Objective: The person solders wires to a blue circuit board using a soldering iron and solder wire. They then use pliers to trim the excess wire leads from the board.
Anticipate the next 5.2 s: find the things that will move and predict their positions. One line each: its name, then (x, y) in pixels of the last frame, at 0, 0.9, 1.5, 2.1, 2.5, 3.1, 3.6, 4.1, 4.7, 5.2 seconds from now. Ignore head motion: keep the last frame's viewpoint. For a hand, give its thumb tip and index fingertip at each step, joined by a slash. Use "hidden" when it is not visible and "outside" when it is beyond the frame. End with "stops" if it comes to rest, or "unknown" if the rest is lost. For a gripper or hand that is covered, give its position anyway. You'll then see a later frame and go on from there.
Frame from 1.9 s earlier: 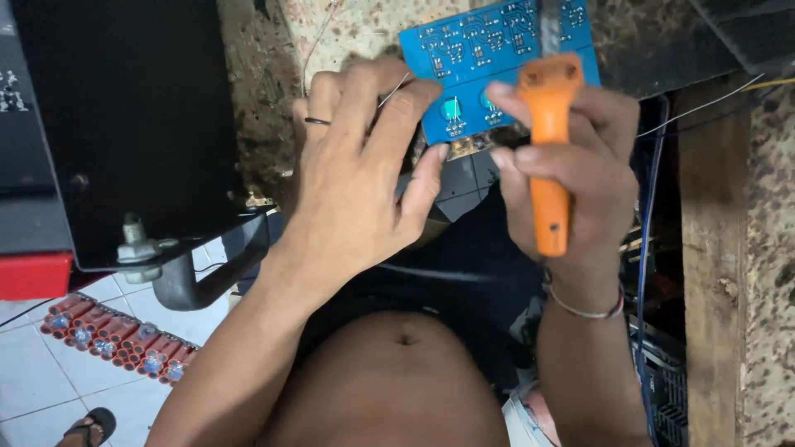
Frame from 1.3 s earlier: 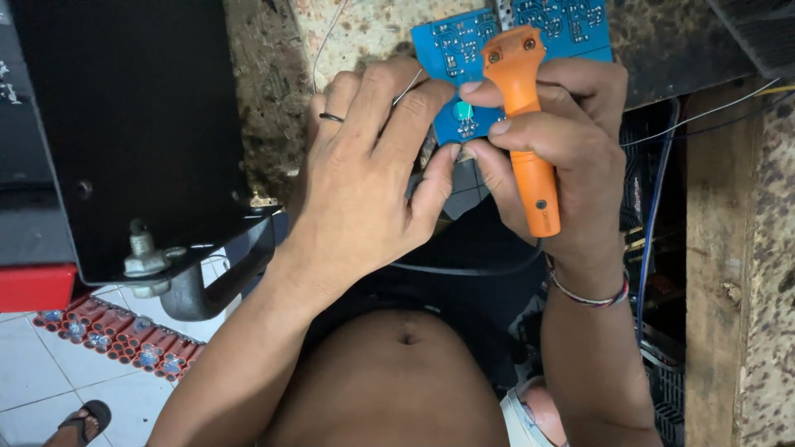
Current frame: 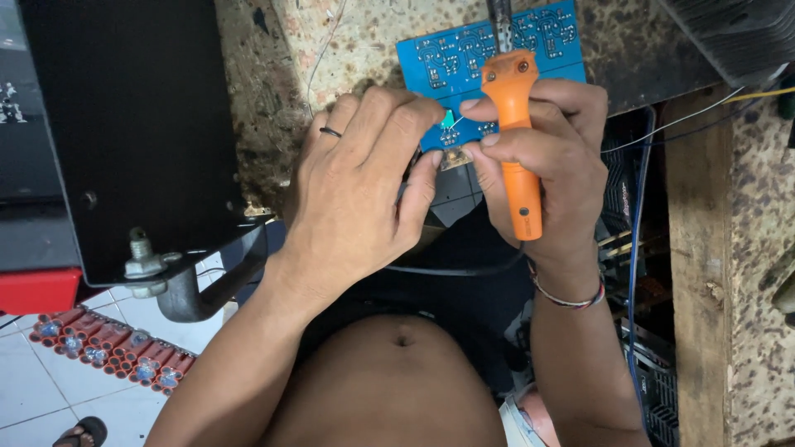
orange-handled soldering iron: (509, 75) (524, 79) (510, 63) (520, 96) (529, 104) (523, 106) (529, 100) (529, 100) (532, 103) (510, 122)
left hand: (433, 150)/(438, 119) (434, 149)/(435, 121) (438, 152)/(434, 123) (430, 139)/(428, 126) (439, 130)/(428, 122) (439, 126)/(429, 118) stops
right hand: (466, 142)/(489, 145) (476, 141)/(501, 147) (467, 120)/(480, 126) (481, 145)/(496, 154) (476, 149)/(497, 161) (480, 143)/(492, 159) (480, 145)/(495, 156) (481, 147)/(498, 156) (478, 147)/(504, 159) (472, 155)/(484, 171)

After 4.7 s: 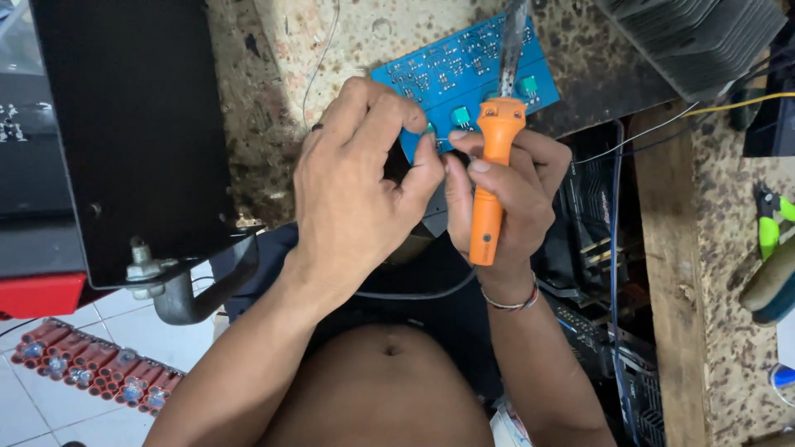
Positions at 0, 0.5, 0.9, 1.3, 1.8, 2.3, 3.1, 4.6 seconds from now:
orange-handled soldering iron: (502, 118) (484, 135) (495, 135) (499, 145) (529, 139) (704, 92) (726, 111) (509, 114)
blue circuit board with four green parts: (466, 87) (465, 87) (460, 86) (457, 87) (465, 86) (479, 84) (478, 78) (467, 27)
thin silver solder wire: (308, 87) (310, 91) (307, 93) (305, 94) (313, 89) (357, 28) (350, 29) (349, 11)
left hand: (423, 138)/(414, 130) (422, 137)/(414, 130) (414, 133)/(411, 130) (426, 134)/(410, 129) (432, 137)/(417, 132) (438, 132)/(428, 129) (390, 138)/(377, 100) (423, 113)/(423, 130)
right hand: (456, 158)/(478, 168) (451, 166)/(461, 180) (463, 172)/(479, 184) (471, 184)/(480, 196) (481, 173)/(500, 187) (626, 131)/(634, 122) (646, 142)/(664, 132) (449, 152)/(481, 150)

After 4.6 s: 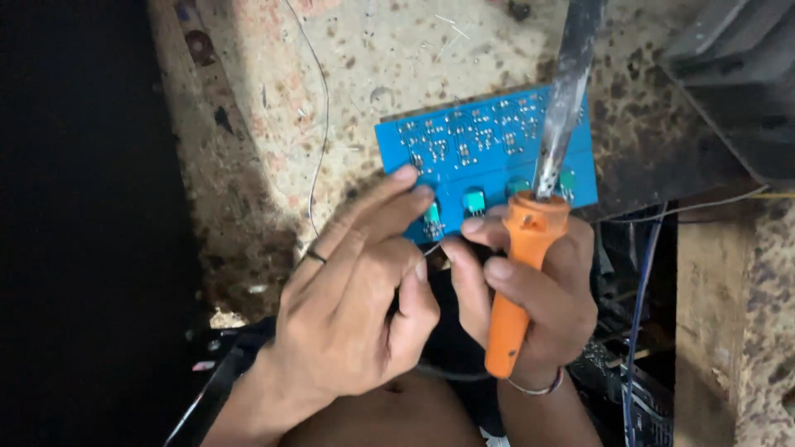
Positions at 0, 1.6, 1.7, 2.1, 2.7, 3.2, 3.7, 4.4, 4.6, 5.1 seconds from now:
orange-handled soldering iron: (535, 217) (617, 415) (623, 414) (584, 411) (569, 413) (572, 414) (555, 418) (579, 418) (578, 412) (569, 412)
blue circuit board with four green parts: (487, 161) (468, 168) (471, 174) (473, 177) (475, 173) (478, 173) (479, 170) stops
thin silver solder wire: (324, 143) (293, 184) (296, 195) (296, 202) stops
left hand: (422, 271)/(424, 257) (411, 260)/(411, 254) (412, 268)/(415, 260) (414, 266)/(415, 259) (415, 263)/(418, 254) (419, 262)/(418, 255) (411, 245)/(417, 254) (417, 253)/(418, 254) (417, 250)/(418, 252) (416, 240)/(418, 247)
right hand: (458, 244)/(496, 269) (669, 417)/(647, 404) (610, 386)/(646, 410) (638, 418)/(605, 430) (625, 405)/(540, 378) (585, 430)/(601, 436) (602, 419)/outside (620, 422)/outside (568, 420)/outside (563, 407)/(608, 425)

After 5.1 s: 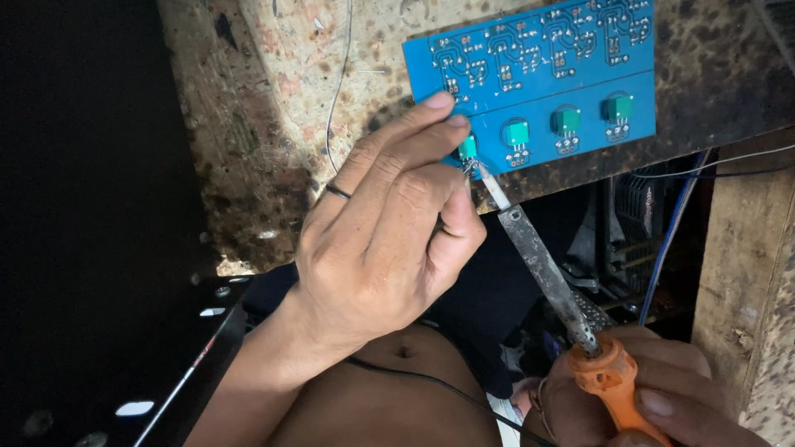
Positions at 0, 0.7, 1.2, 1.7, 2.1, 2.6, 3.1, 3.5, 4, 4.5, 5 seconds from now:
orange-handled soldering iron: (602, 368) (658, 361) outside outside outside stops
blue circuit board with four green parts: (533, 86) (536, 86) (536, 87) (533, 87) (522, 87) (702, 198) (574, 132) (516, 93) (522, 93) stops
thin silver solder wire: (332, 114) (334, 116) (358, 44) (333, 19) stops
green-handled cutting pliers: hidden hidden outside outside outside outside (778, 360) (562, 268) (549, 254) stops
left hand: (460, 169)/(459, 181) (461, 195)/(454, 193) (417, 184)/(407, 181) (459, 194)/(442, 75) (458, 201)/(449, 58) (612, 273)/(627, 172) (496, 229)/(490, 124) (444, 208)/(412, 99) (452, 208)/(422, 101) (451, 209)/(424, 103) (453, 207)/(425, 109)
right hand: (588, 365)/(639, 381) (670, 357)/(669, 353) (752, 219)/(778, 203) (767, 150)/outside outside outside outside (529, 247)/(574, 190) (529, 239)/(553, 189) (535, 244)/(555, 189) (534, 237)/(551, 186)

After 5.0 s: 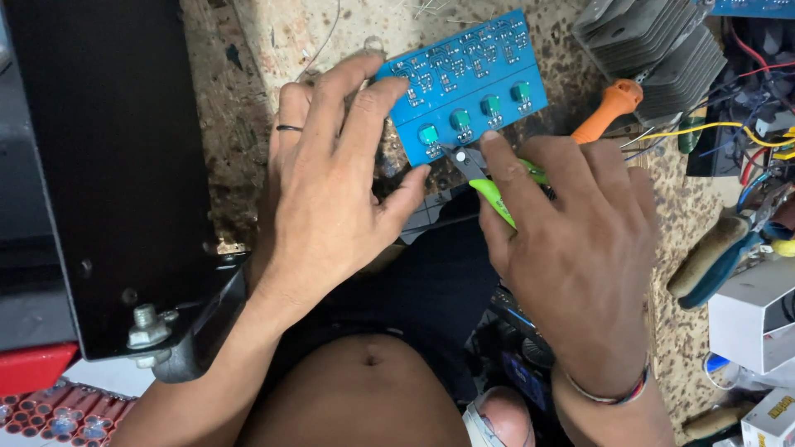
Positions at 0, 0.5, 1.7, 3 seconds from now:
green-handled cutting pliers: (492, 184) (488, 184) (490, 182) (469, 192)
right hand: (482, 184)/(488, 138) (482, 183)/(485, 141) (511, 160)/(484, 140) (450, 184)/(459, 230)

